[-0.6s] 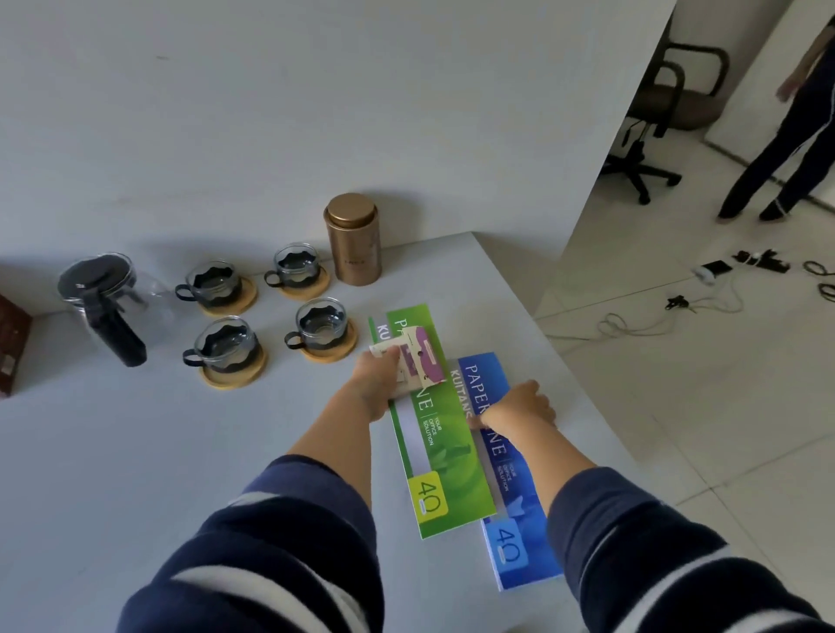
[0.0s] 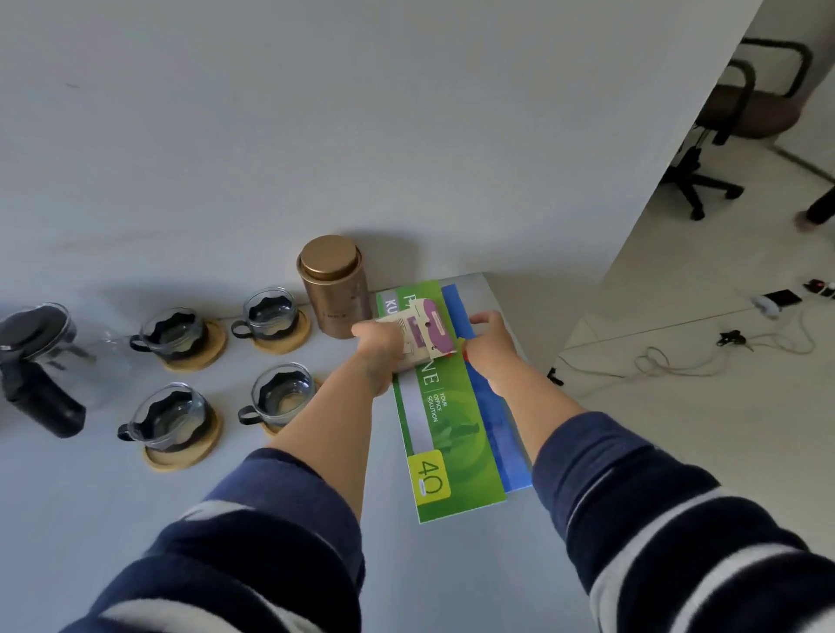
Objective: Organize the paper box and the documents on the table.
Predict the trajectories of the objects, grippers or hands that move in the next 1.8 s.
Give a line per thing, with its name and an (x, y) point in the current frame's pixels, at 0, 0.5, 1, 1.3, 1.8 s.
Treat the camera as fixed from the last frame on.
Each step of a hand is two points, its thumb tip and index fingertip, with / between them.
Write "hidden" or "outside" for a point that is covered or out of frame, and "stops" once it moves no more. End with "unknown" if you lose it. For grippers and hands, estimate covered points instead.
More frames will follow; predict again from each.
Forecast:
small white and purple paper box: (409, 377) (427, 327) (439, 311) (431, 294) (432, 292)
green printed paper sheet: (433, 441) (450, 384) (458, 367) (452, 364) (453, 357)
blue printed paper sheet: (483, 389) (477, 369) (438, 433) hidden hidden
right hand: (465, 344)/(468, 322) (462, 315)/(453, 302) (436, 327)/(449, 294) (428, 307)/(447, 276) (474, 343)/(482, 330)

